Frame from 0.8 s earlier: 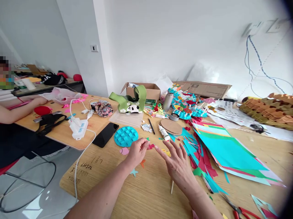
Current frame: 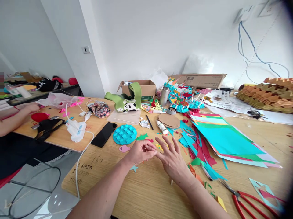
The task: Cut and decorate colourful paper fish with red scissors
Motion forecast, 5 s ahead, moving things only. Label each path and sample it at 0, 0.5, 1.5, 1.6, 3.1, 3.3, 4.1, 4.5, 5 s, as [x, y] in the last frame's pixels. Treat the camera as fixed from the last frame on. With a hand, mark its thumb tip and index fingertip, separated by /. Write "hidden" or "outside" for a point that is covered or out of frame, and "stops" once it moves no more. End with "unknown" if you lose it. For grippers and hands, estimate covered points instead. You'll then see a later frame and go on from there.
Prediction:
red paper fish: [150, 141] [150, 141] [150, 141] [150, 141] [152, 150] [151, 150] [159, 153] stops
left hand: [156, 152]/[156, 150] [154, 152]/[156, 151] [142, 138]/[143, 131] [136, 134]/[137, 129] [146, 139]/[148, 144] [146, 139]/[146, 144] [155, 153]/[153, 156] [156, 153]/[157, 151] [156, 152]/[157, 144]
right hand: [162, 157]/[149, 148] [163, 157]/[149, 148] [174, 148]/[164, 136] [182, 146]/[174, 136] [174, 153]/[158, 147] [169, 156]/[153, 150] [180, 150]/[170, 145] [177, 152]/[165, 145] [176, 152]/[165, 147]

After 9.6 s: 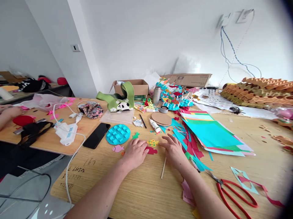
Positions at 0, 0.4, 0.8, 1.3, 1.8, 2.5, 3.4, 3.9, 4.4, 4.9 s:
red paper fish: [152, 151] [152, 151] [152, 151] [152, 151] [150, 150] [151, 154] [148, 154] [153, 155] [154, 158] [151, 161]
orange paper fish: [123, 153] [123, 153] [123, 153] [123, 153] [123, 153] [123, 153] [123, 153] [139, 155] [139, 153] [137, 150]
left hand: [149, 149]/[150, 146] [149, 150]/[150, 146] [148, 149]/[150, 147] [139, 140]/[141, 138] [135, 137]/[137, 135] [134, 136]/[136, 134] [130, 132]/[132, 129] [143, 155]/[139, 151] [145, 161]/[142, 153] [140, 149]/[140, 149]
right hand: [167, 146]/[158, 144] [168, 147]/[158, 145] [168, 147]/[158, 144] [166, 149]/[154, 145] [164, 153]/[154, 155] [162, 154]/[147, 154] [155, 156]/[143, 157] [166, 154]/[152, 154] [165, 155]/[154, 158] [163, 158]/[150, 161]

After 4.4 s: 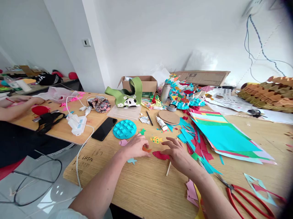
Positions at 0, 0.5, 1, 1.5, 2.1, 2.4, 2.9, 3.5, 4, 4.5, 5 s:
orange paper fish: [145, 149] [143, 146] [143, 146] [141, 146] [142, 145] [142, 145] [140, 149] [149, 158] [150, 157] [151, 159] [150, 160]
left hand: [150, 157]/[147, 149] [146, 145]/[146, 145] [147, 145]/[146, 146] [142, 143]/[140, 140] [142, 149]/[142, 143] [142, 150]/[141, 144] [142, 150]/[140, 146] [158, 158]/[153, 150] [158, 156]/[154, 156] [160, 158]/[155, 158] [159, 159]/[155, 160]
right hand: [171, 154]/[160, 155] [169, 157]/[155, 158] [168, 153]/[155, 153] [168, 148]/[159, 147] [169, 148]/[159, 147] [169, 147]/[159, 147] [169, 148]/[159, 147] [154, 150]/[155, 155] [156, 147]/[158, 155] stops

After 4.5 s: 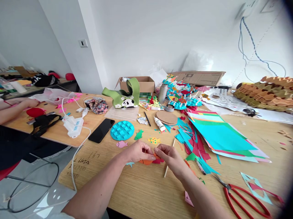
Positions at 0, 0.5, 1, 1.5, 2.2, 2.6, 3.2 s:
orange paper fish: [148, 161] [147, 161] [149, 161] [150, 161] [139, 154] [142, 153] [142, 148]
left hand: [157, 160]/[153, 160] [156, 160]/[152, 161] [156, 162]/[152, 161] [156, 164]/[152, 162] [146, 148]/[141, 147] [143, 144]/[141, 138] [140, 149]/[144, 149]
right hand: [153, 148]/[158, 156] [154, 148]/[157, 158] [153, 150]/[156, 158] [153, 148]/[158, 158] [165, 139]/[163, 148] [162, 140]/[162, 149] [162, 142]/[163, 149]

